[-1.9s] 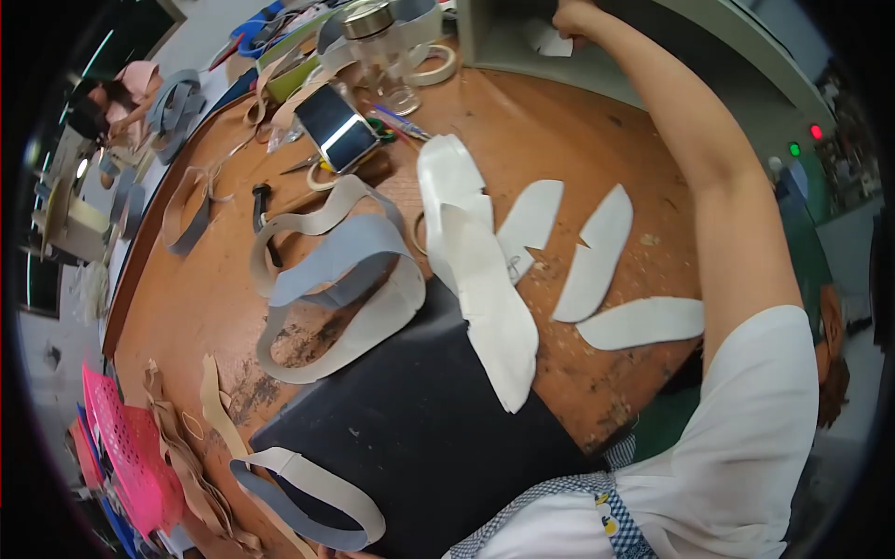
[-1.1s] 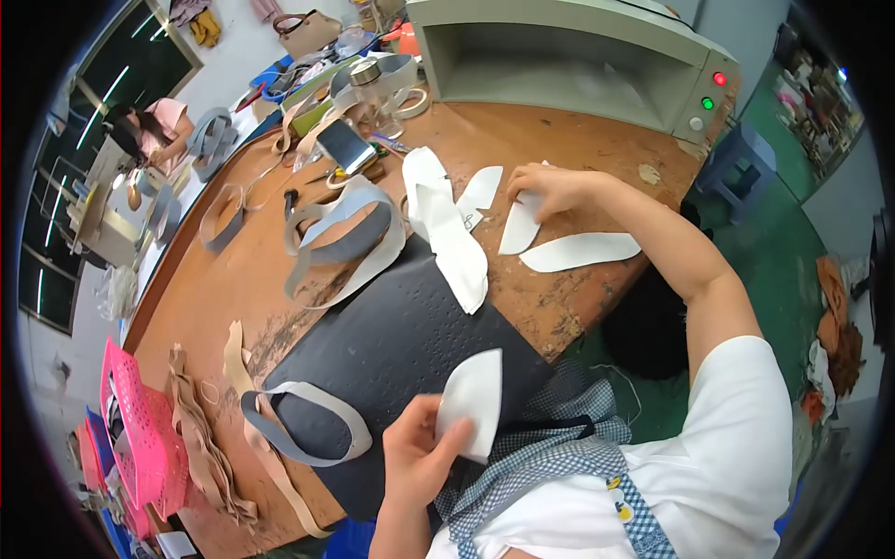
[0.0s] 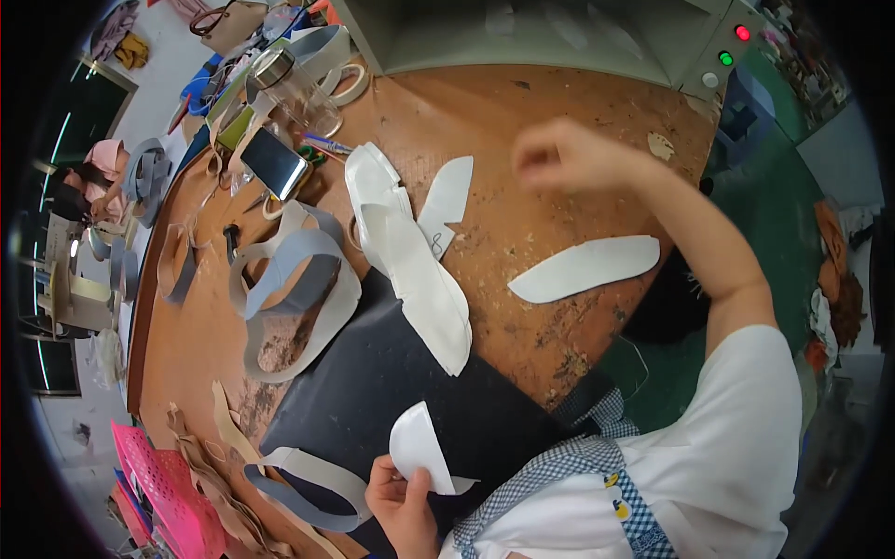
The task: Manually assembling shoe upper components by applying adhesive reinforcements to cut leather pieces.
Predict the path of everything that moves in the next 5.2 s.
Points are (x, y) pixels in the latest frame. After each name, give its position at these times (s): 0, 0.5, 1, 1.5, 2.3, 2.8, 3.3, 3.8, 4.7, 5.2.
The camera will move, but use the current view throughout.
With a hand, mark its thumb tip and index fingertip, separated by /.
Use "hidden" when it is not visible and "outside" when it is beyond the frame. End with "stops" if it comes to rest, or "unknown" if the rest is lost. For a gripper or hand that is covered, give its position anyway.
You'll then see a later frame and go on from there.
white notched reinforcement piece: (422, 450) (407, 417) (388, 409) (388, 409) (388, 409) (388, 409) (388, 409) (388, 409) (407, 404) (412, 483)
white curved reinforcement piece: (585, 267) (570, 324) (506, 389) (522, 352) outside (443, 25) (443, 25) hidden hidden hidden
white curved reinforcement piece: hidden hidden (526, 504) (549, 450) (355, 488) (414, 432) (538, 92) (537, 54) (502, 143) (502, 143)
left hand: (424, 470)/(415, 456) (405, 395)/(351, 372) (480, 366)/(488, 362) (508, 331)/(509, 328) (307, 534)/(280, 495) (392, 448)/(386, 437) (436, 400)/(427, 366) (458, 467)/(453, 447) (390, 385)/(373, 390) (413, 488)/(388, 468)
right hand: (526, 186)/(528, 176) (537, 323)/(538, 301) (500, 368)/(492, 358) (527, 320)/(525, 335) outside (410, 68)/(410, 63) (533, 97)/(529, 85) (537, 41)/(546, 34) (450, 400)/(436, 392) (441, 476)/(416, 456)

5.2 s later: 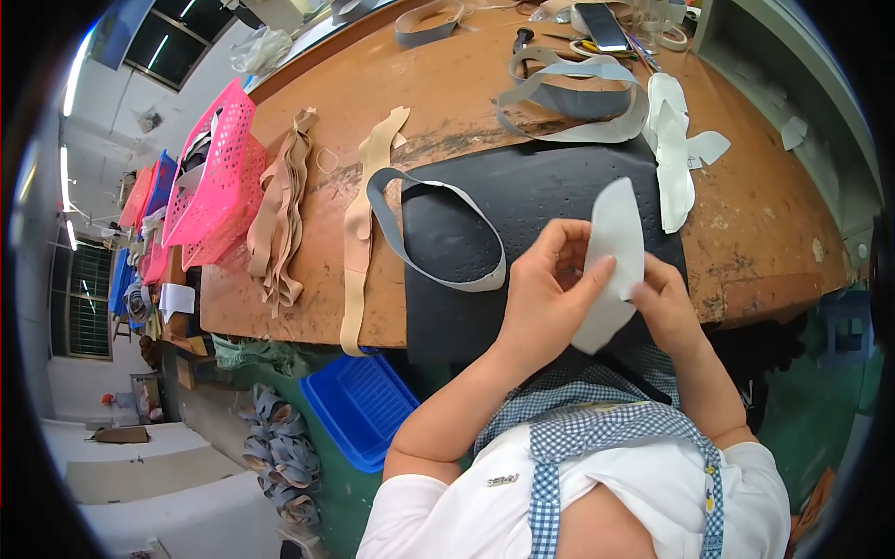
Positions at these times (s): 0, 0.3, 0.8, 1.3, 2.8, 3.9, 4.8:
white notched reinforcement piece: (613, 263) (601, 254) (611, 239) (575, 299) (574, 266) (519, 257) (488, 270)
gray-blue leather shoe upper loop: (436, 231) (436, 231) (436, 231) (436, 231) (460, 255) (438, 252) (424, 256)
left hand: (613, 265)/(600, 237) (501, 260)/(484, 237) (524, 311)/(523, 307) (492, 277)/(546, 290) (532, 280)/(521, 282) (502, 293)/(508, 276) (487, 300)/(486, 282)
right hand: (622, 285)/(605, 258) (604, 251)/(590, 242) (608, 261)/(599, 245) (584, 307)/(568, 284) (572, 263)/(563, 245) (517, 274)/(516, 253) (488, 268)/(495, 260)

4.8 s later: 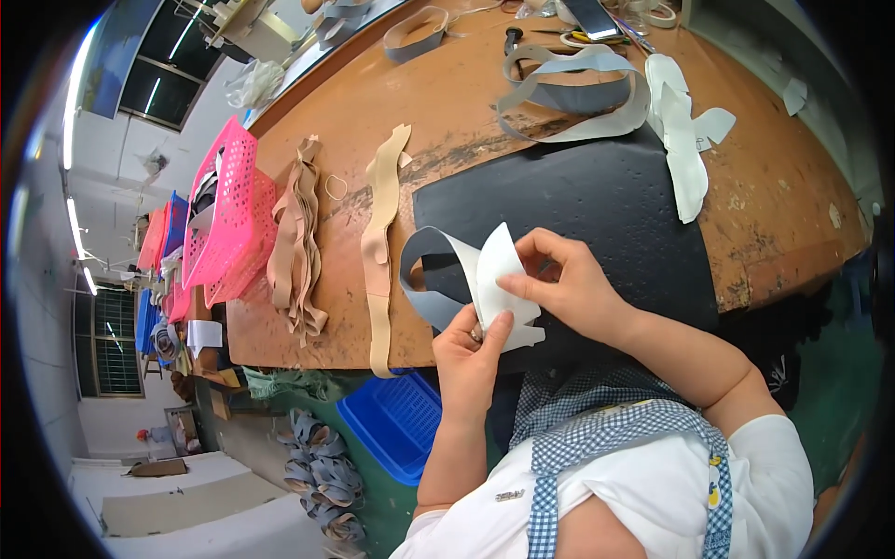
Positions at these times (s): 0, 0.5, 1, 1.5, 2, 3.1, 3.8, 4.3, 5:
white notched reinforcement piece: (503, 288) (500, 290) (498, 281) (518, 267) (547, 262) (542, 273) (561, 285) (532, 261) (529, 258)
gray-blue leather shoe upper loop: (441, 277) (440, 277) (463, 255) (508, 204) (517, 183) (530, 199) (549, 209) (523, 217) (518, 214)
left hand: (508, 314)/(505, 296) (504, 323)/(489, 294) (486, 327)/(472, 302) (486, 287)/(490, 296) (553, 306)/(545, 304) (543, 265)/(536, 247) (561, 265)/(543, 238) (533, 252)/(525, 236) (495, 231)/(518, 225)
right hand: (505, 283)/(511, 273) (497, 276)/(494, 263) (516, 252)/(527, 199) (544, 290)/(520, 238) (538, 229)/(529, 244) (548, 293)/(540, 291) (562, 315)/(553, 308) (551, 278)/(561, 286) (541, 232)/(571, 263)

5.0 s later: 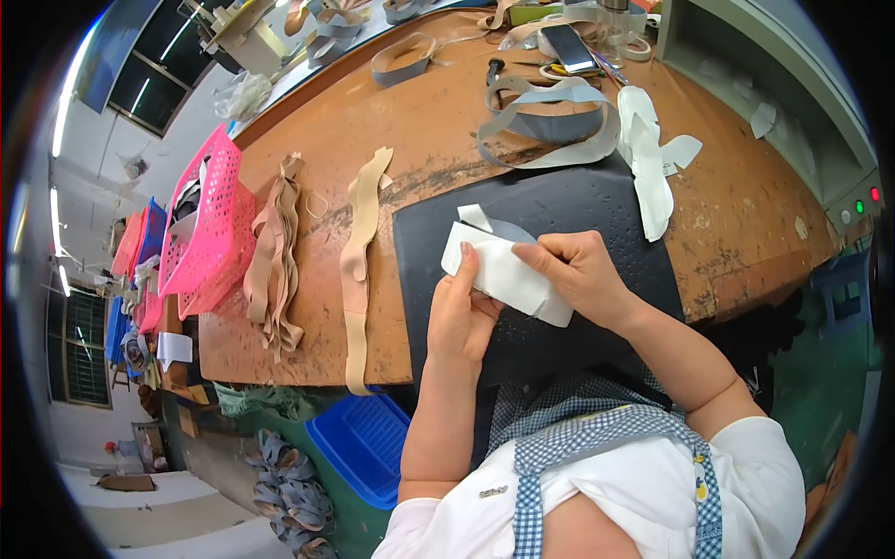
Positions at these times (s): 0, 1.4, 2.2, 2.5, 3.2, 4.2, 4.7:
white notched reinforcement piece: (506, 275) (476, 268) (479, 345) (486, 317) (473, 294) (495, 234) hidden
gray-blue leather shoe upper loop: (496, 235) (491, 233) (532, 336) (513, 283) (468, 327) (461, 201) (438, 227)
left hand: (475, 250)/(495, 245) (443, 271)/(457, 252) (482, 333)/(492, 316) (458, 342)/(458, 322) (429, 316)/(431, 314) (433, 311)/(430, 295) (358, 278)/(352, 279)
right hand: (518, 250)/(545, 279) (500, 266)/(512, 283) (603, 282)/(576, 286) (575, 204)/(558, 192) (540, 364)/(490, 334) (433, 106)/(410, 112) (438, 175)/(427, 152)

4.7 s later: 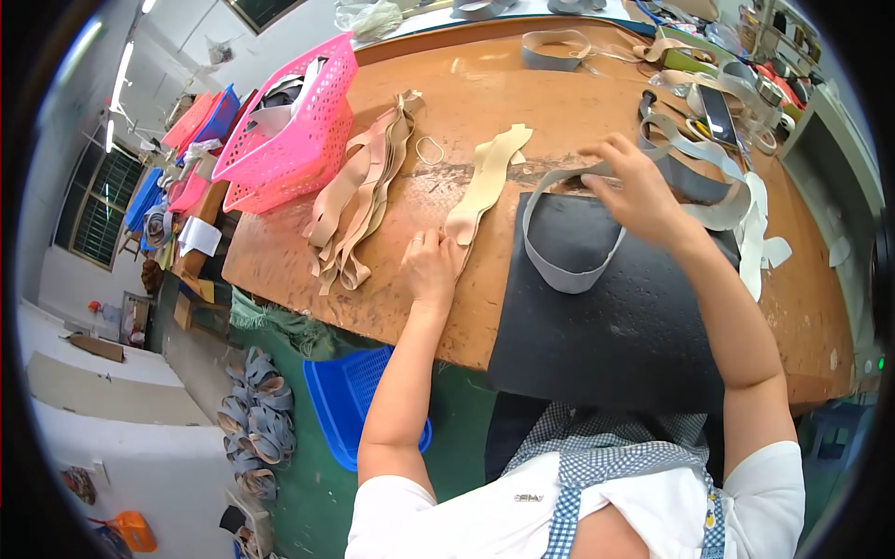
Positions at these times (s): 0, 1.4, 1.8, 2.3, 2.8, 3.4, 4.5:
gray-blue leather shoe upper loop: (575, 228) (604, 227) (604, 227) (604, 227) (589, 227) (622, 289) (613, 299)
beige leather lining strip: (460, 231) (608, 284) (617, 315) (696, 388) (647, 339) (591, 283) (589, 290)
left hand: (447, 241)/(440, 239) (579, 323)/(564, 304) (603, 342)/(599, 346) (567, 305)/(566, 290) (571, 285)/(572, 266) (593, 337)/(592, 323) (592, 344)/(588, 317)
right hand: (593, 178)/(590, 152) (631, 312)/(609, 306) (618, 345)/(611, 318) (687, 436)/(674, 393) (651, 327)/(637, 319) (628, 298)/(600, 282) (623, 331)/(598, 307)

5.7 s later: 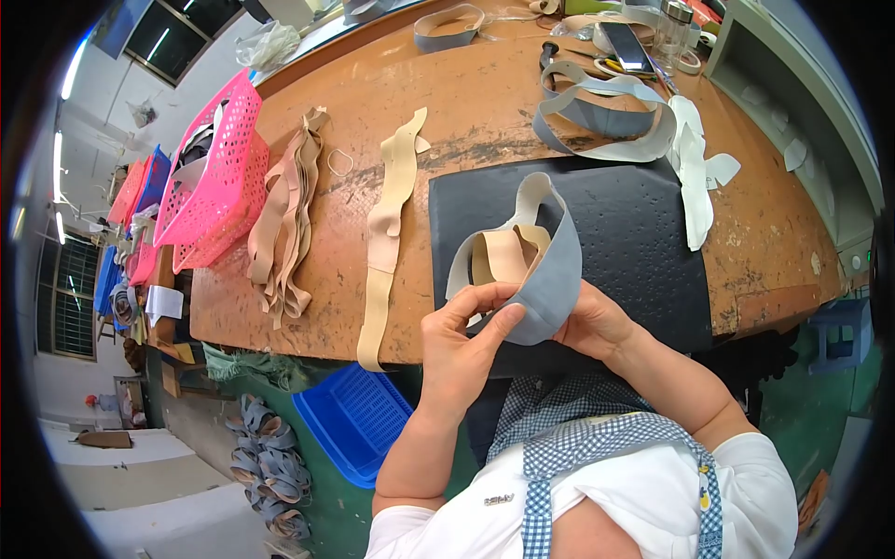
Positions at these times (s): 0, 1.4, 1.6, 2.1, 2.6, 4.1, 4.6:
gray-blue leather shoe upper loop: (520, 261) (520, 257) (512, 267) (511, 269) (508, 275) (460, 245) (537, 240)
beige leather lining strip: (506, 257) (502, 265) (503, 274) (508, 274) (484, 281) (469, 204) (581, 220)
left hand: (518, 311)/(513, 289) (515, 310)/(507, 305) (506, 315)/(502, 312) (507, 321)/(509, 297) (520, 318)/(521, 313) (497, 305)/(500, 288) (490, 288)/(490, 268)

